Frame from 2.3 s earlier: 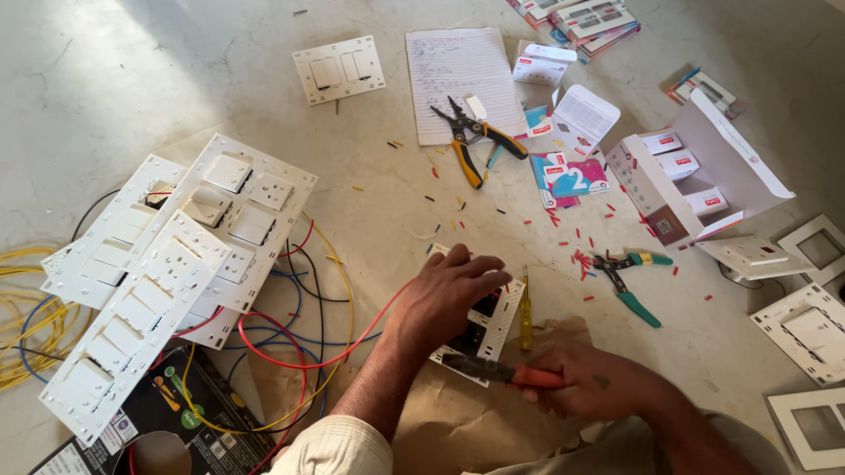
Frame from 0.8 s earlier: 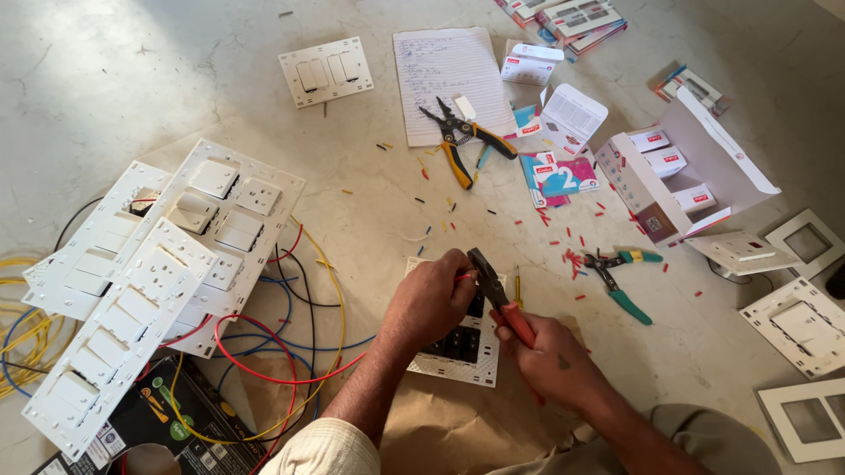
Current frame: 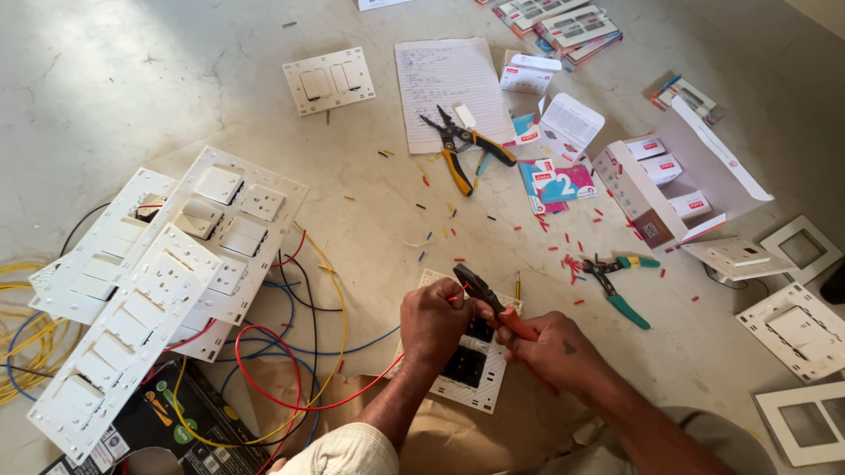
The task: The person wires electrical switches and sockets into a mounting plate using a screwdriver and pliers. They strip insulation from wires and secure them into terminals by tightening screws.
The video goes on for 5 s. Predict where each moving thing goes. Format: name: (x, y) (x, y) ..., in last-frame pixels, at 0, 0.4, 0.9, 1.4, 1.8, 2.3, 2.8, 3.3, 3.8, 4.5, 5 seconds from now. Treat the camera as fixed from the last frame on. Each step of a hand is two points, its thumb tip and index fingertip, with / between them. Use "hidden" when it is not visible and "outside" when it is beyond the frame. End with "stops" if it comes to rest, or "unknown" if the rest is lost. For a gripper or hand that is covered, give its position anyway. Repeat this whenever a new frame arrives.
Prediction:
red-handled pliers: (507, 318) (500, 314) (557, 284) (538, 277) (523, 288) (501, 301) (493, 307) (497, 306) (501, 306) (546, 274) (550, 281)
long red wire: (317, 408) (307, 407) (292, 417) (275, 400) (296, 359) (299, 363) (294, 381) (298, 384) (320, 395) (284, 386) (269, 408)
left hand: (471, 300)/(449, 313) (465, 295)/(444, 314) (446, 286)/(423, 295) (418, 268)/(395, 236) (444, 278)/(448, 258) (449, 267)/(444, 271) (453, 271)/(449, 276) (454, 280)/(454, 278) (477, 282)/(455, 299) (449, 270)/(444, 279) (448, 304)/(450, 302)
right hand: (502, 333)/(502, 349) (492, 331)/(497, 355) (547, 310)/(569, 307) (527, 324)/(560, 295) (538, 304)/(525, 304) (494, 325)/(483, 318) (491, 325)/(486, 307) (491, 319)/(501, 309) (500, 322)/(493, 337) (516, 304)/(547, 286) (489, 305)/(494, 297)

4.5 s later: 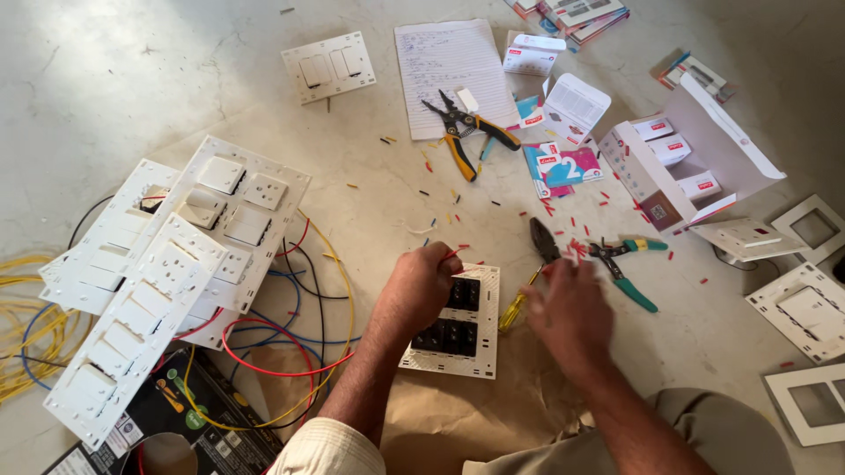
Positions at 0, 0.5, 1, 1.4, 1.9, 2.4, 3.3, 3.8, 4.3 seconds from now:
long red wire: (291, 373) (275, 395) (270, 384) (270, 380) (284, 353) (281, 351) (294, 345) (297, 352) (304, 348)
left hand: (453, 259)/(449, 267) (452, 293)/(455, 291) (448, 283)/(455, 286) (445, 284)/(453, 286) (461, 291)/(452, 292) (460, 302)/(463, 297) (453, 289)/(456, 283) stops
right hand: (523, 292)/(555, 274) (495, 293)/(501, 285) (456, 308)/(462, 262) (462, 310)/(459, 296) (473, 302)/(469, 288) (479, 297)/(479, 296) (473, 293)/(475, 278) (490, 295)/(481, 275) (485, 289)/(483, 307)

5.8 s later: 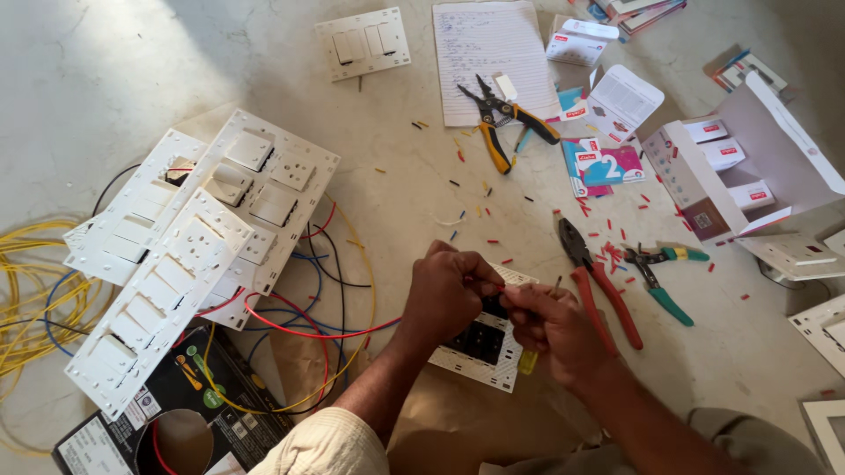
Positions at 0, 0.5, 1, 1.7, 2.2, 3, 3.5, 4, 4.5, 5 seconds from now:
yellow screwdriver: (529, 355) (529, 355) (529, 355) (529, 355) (529, 355) (546, 322) (554, 307) (500, 316) (476, 317) (459, 318)
long red wire: (322, 336) (309, 364) (305, 368) (308, 357) (298, 340) (305, 336) (299, 332) (314, 328) (325, 327) (327, 323)
left hand: (487, 286)/(493, 278) (477, 293)/(469, 296) (477, 285)/(473, 293) (479, 290)/(477, 289) (470, 289)/(469, 286) (451, 285)/(448, 281) (448, 279)/(457, 278) (462, 294)/(454, 276) (463, 292)/(458, 274) (473, 308)/(465, 292)
right hand: (515, 287)/(507, 301) (517, 305)/(531, 300) (501, 305)/(505, 282) (507, 296)/(508, 311) (497, 293)/(497, 308) (466, 322)/(474, 274) (547, 290)/(540, 259) (507, 323)/(517, 295) (492, 320)/(497, 294) (488, 310)/(494, 304)

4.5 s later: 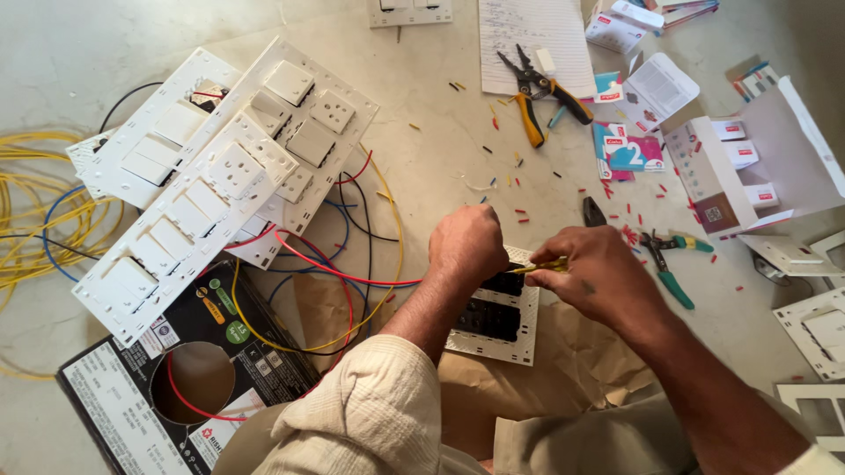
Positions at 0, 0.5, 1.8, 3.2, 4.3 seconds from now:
yellow screwdriver: (541, 267) (522, 266) hidden hidden (515, 265)
long red wire: (350, 278) (354, 274) (349, 281) (352, 293) (337, 297)
left hand: (493, 256)/(488, 239) (504, 271)/(497, 255) (497, 260)/(490, 247) (508, 263)/(491, 250) (497, 267)/(483, 252)
right hand: (531, 280)/(536, 257) (526, 272)/(530, 267) (526, 270)/(519, 262) (535, 267)/(531, 265) (524, 277)/(538, 274)

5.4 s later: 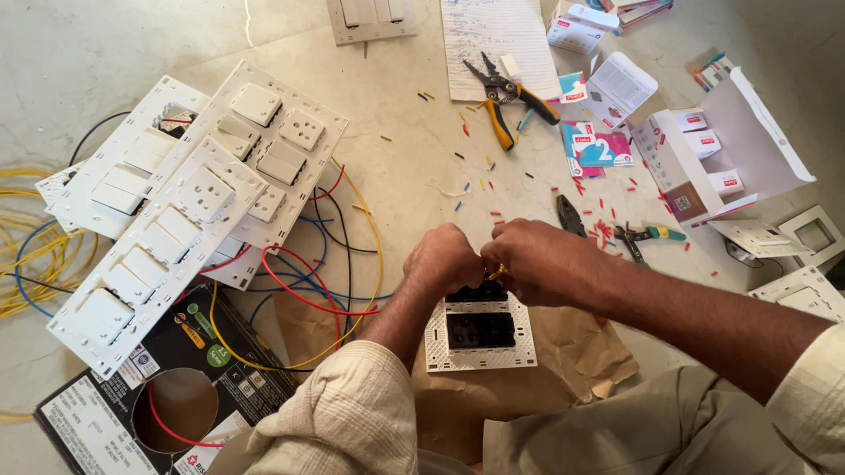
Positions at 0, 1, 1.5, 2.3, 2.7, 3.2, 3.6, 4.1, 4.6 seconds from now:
long red wire: (319, 309) (324, 298) (336, 287) (340, 271) (335, 275) (339, 278) stops
left hand: (469, 279)/(459, 269) (485, 276)/(460, 257) (482, 265)/(469, 251) (476, 266)/(476, 272) (467, 255)/(461, 250) (474, 265)/(465, 255) stops
right hand: (503, 283)/(497, 272) (511, 272)/(508, 272) (502, 281)/(501, 273) (508, 275)/(511, 268) (502, 280)/(505, 272) (508, 277)/(497, 268) (502, 273)/(520, 259) (493, 273)/(509, 260) (497, 277)/(508, 267)

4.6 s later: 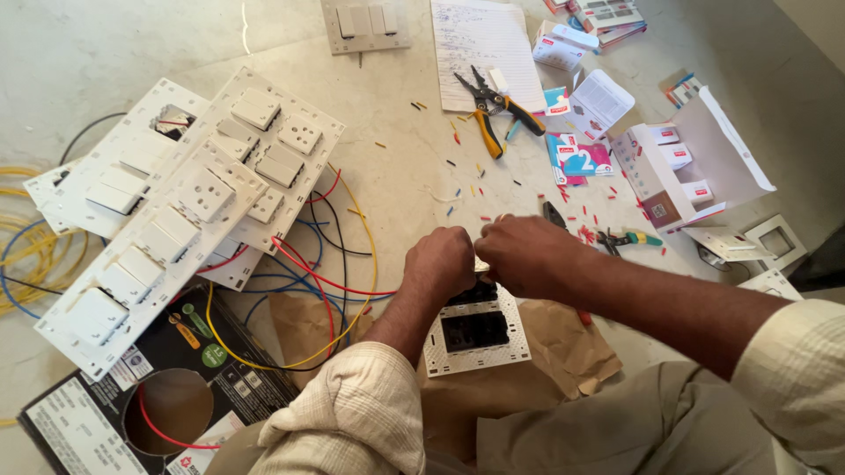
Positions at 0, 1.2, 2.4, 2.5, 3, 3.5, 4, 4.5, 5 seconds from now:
long red wire: (333, 286) (337, 287) (338, 294) (337, 295) (334, 295) (334, 296) (338, 303) stops
left hand: (467, 271)/(459, 260) (469, 271)/(460, 259) (462, 304)/(462, 275) (464, 299)/(462, 275) (470, 291)/(475, 267) stops
right hand: (489, 279)/(499, 270) (490, 284)/(501, 269) (498, 279)/(505, 261) (504, 279)/(503, 267) (516, 275)/(518, 268) (511, 273)/(515, 262) (513, 274)/(515, 259) (511, 272)/(518, 259) (527, 272)/(531, 268)

